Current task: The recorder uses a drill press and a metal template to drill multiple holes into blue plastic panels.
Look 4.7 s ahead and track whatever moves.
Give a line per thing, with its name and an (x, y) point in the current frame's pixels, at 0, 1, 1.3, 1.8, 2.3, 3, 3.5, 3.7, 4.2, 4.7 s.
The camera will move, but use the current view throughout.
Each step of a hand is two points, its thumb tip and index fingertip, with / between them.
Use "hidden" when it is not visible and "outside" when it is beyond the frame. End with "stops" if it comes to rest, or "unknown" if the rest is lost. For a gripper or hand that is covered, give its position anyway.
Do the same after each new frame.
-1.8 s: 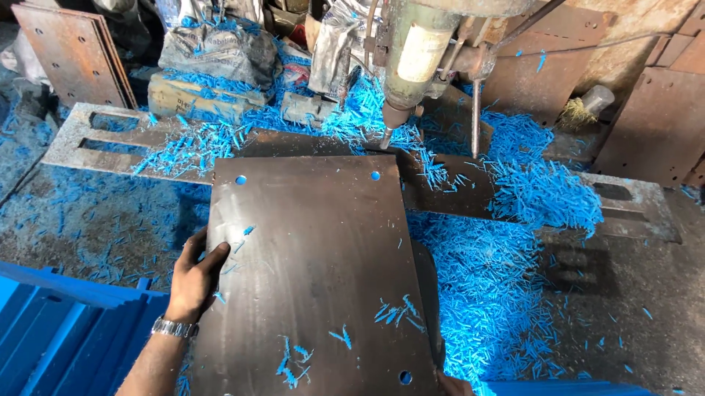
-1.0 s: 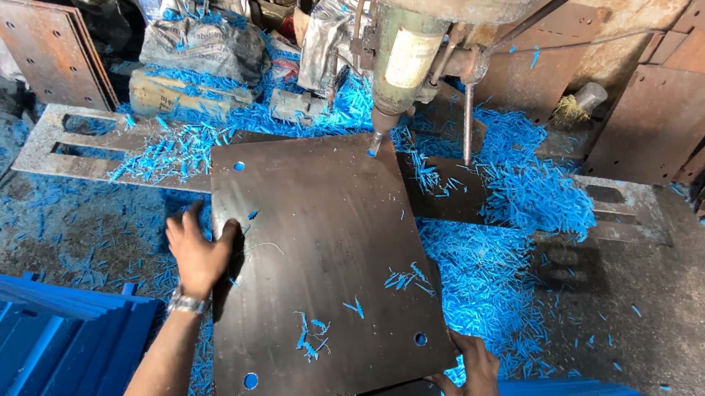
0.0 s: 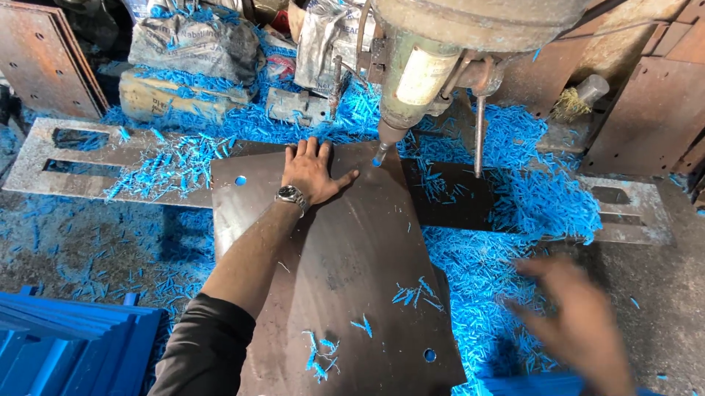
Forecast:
drill press feed lever with black knob: (567, 27) (548, 107) (514, 142) (499, 148) (492, 152) (487, 153) (481, 153) (479, 154) (476, 155) (472, 154)
right hand: (513, 310)/(521, 264) (593, 114)/(591, 99) (526, 178)/(547, 180) (512, 193)/(521, 192) (495, 202)/(505, 200) (486, 200)/(493, 201) (479, 199)/(485, 202) (476, 198)/(480, 198) (469, 199)/(476, 200) (459, 196)/(466, 195)

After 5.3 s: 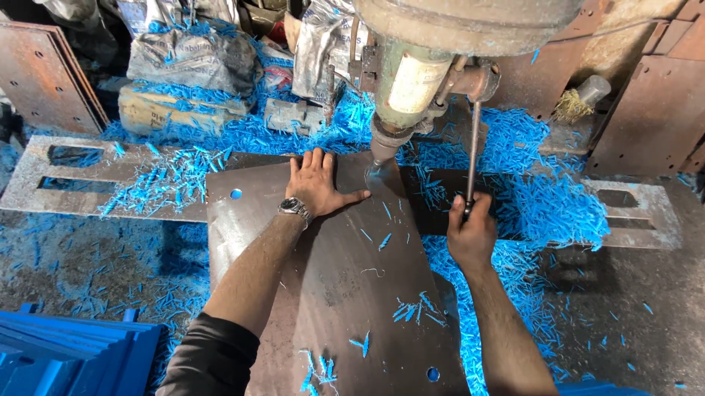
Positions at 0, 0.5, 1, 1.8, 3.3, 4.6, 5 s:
drill press feed lever with black knob: (473, 160) (470, 155) (466, 150) (463, 141) (455, 122) (449, 120) (463, 114)
right hand: (456, 201)/(465, 198) (453, 197)/(465, 197) (446, 184)/(456, 184) (438, 169)/(451, 173) (435, 135)/(454, 131) (436, 113)/(443, 109) (479, 100)/(460, 87)

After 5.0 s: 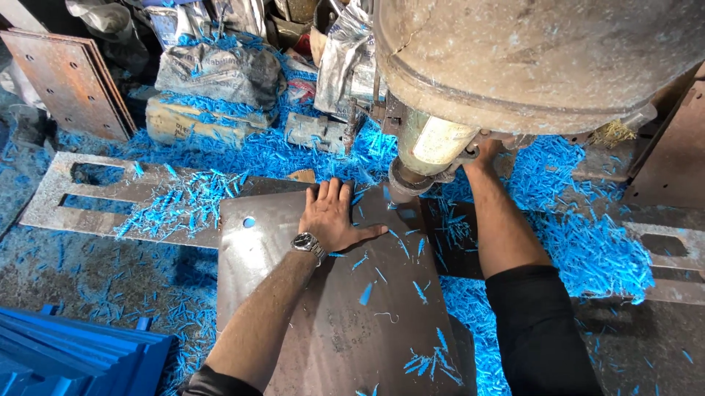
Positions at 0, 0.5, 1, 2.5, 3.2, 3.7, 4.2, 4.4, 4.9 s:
dark metal template stacked on blue plastic panels: (344, 315) (338, 318) (342, 319) (255, 357) (259, 353) (283, 360) (304, 341) (315, 327) (314, 324)
drill press feed lever with black knob: (490, 145) (526, 143) (631, 139) (610, 150) stops
left hand: (382, 232)/(348, 189) (379, 234)/(343, 190) (381, 229)/(345, 185) outside outside (124, 374)/(123, 360) (162, 336)/(164, 326) (176, 320)/(174, 308) (179, 316)/(178, 304)
right hand: (507, 127)/(487, 111) (458, 148)/(471, 143) (686, 167)/(651, 171) outside (391, 364)/(414, 332) outside outside/(451, 379) outside/(457, 361) outside/(459, 353)

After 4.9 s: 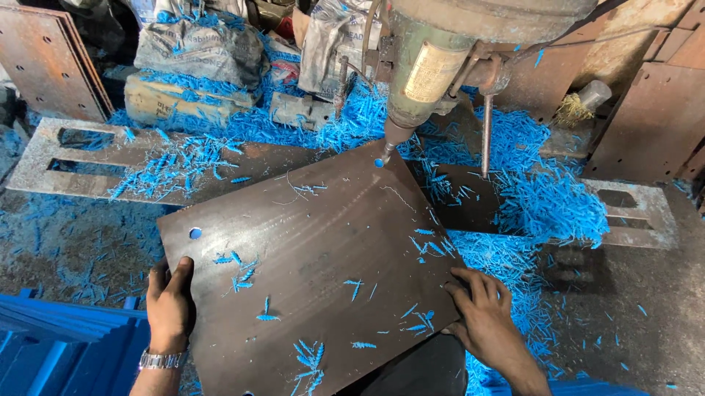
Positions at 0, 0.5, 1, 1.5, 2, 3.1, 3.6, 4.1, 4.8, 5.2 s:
drill press feed lever with black knob: (571, 27) (571, 27) (571, 27) (571, 27) (571, 27) (523, 140) (513, 148) (511, 150) (502, 151) (499, 155)
left hand: (181, 264)/(178, 256) (184, 267)/(180, 260) (187, 270)/(183, 263) (190, 272)/(177, 267) (370, 188)/(332, 154) (380, 188)/(338, 150) stops
right hand: (447, 329)/(447, 288) (453, 330)/(453, 287) (452, 331)/(454, 288) (452, 332)/(455, 286) (675, 62)/(673, 46) (534, 186)/(536, 178) (515, 201)/(525, 198) (506, 202)/(514, 202) (497, 201)/(500, 204) (492, 201)/(497, 206)

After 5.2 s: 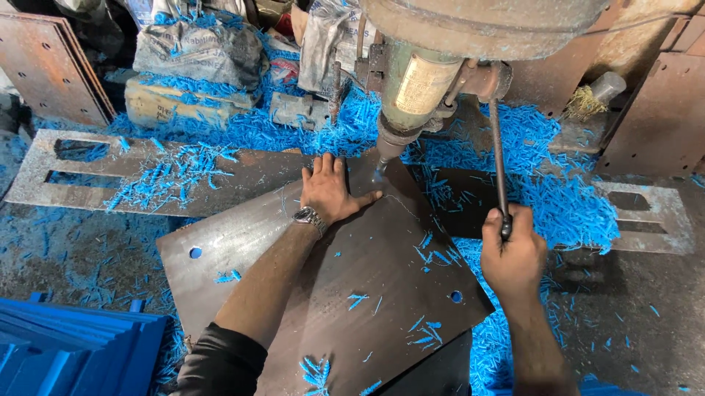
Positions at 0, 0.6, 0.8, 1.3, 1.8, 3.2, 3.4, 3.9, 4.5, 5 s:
drill press feed lever with black knob: (499, 168) (490, 157) (492, 161) (487, 162) (481, 158) (471, 145) (471, 148) (469, 139) (468, 137) (466, 127)
right hand: (494, 211)/(500, 216) (482, 189)/(485, 212) (479, 187)/(481, 210) (475, 185)/(475, 209) (469, 177)/(468, 196) (456, 170)/(452, 189) (457, 174)/(453, 185) (456, 157)/(450, 173) (457, 145)/(448, 163) (457, 131)/(446, 155)

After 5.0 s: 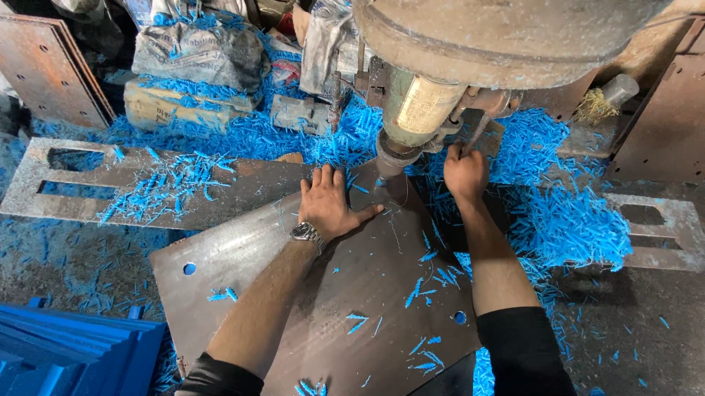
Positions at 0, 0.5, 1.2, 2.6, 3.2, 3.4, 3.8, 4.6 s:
dark metal template stacked on blue plastic panels: (321, 298) (322, 298) (324, 295) (324, 294) (321, 296) (324, 299) (321, 296) (325, 334)
drill press feed lever with black knob: (474, 137) (471, 131) (468, 125) (471, 127) (491, 148) (500, 158) (527, 188) (619, 39)
left hand: (381, 211)/(340, 174) (381, 209)/(340, 175) (379, 211)/(342, 172) (380, 210)/(342, 172) (381, 211)/(340, 174) (382, 212)/(341, 175) (382, 210)/(339, 171) (396, 240)/(354, 194)
right hand: (463, 143)/(452, 166) (454, 139)/(453, 150) (456, 116)/(457, 119) (464, 93)/(462, 98) (483, 76)/(478, 74) (484, 88)/(475, 83) (548, 237)/(521, 258) (463, 307)/(476, 296)

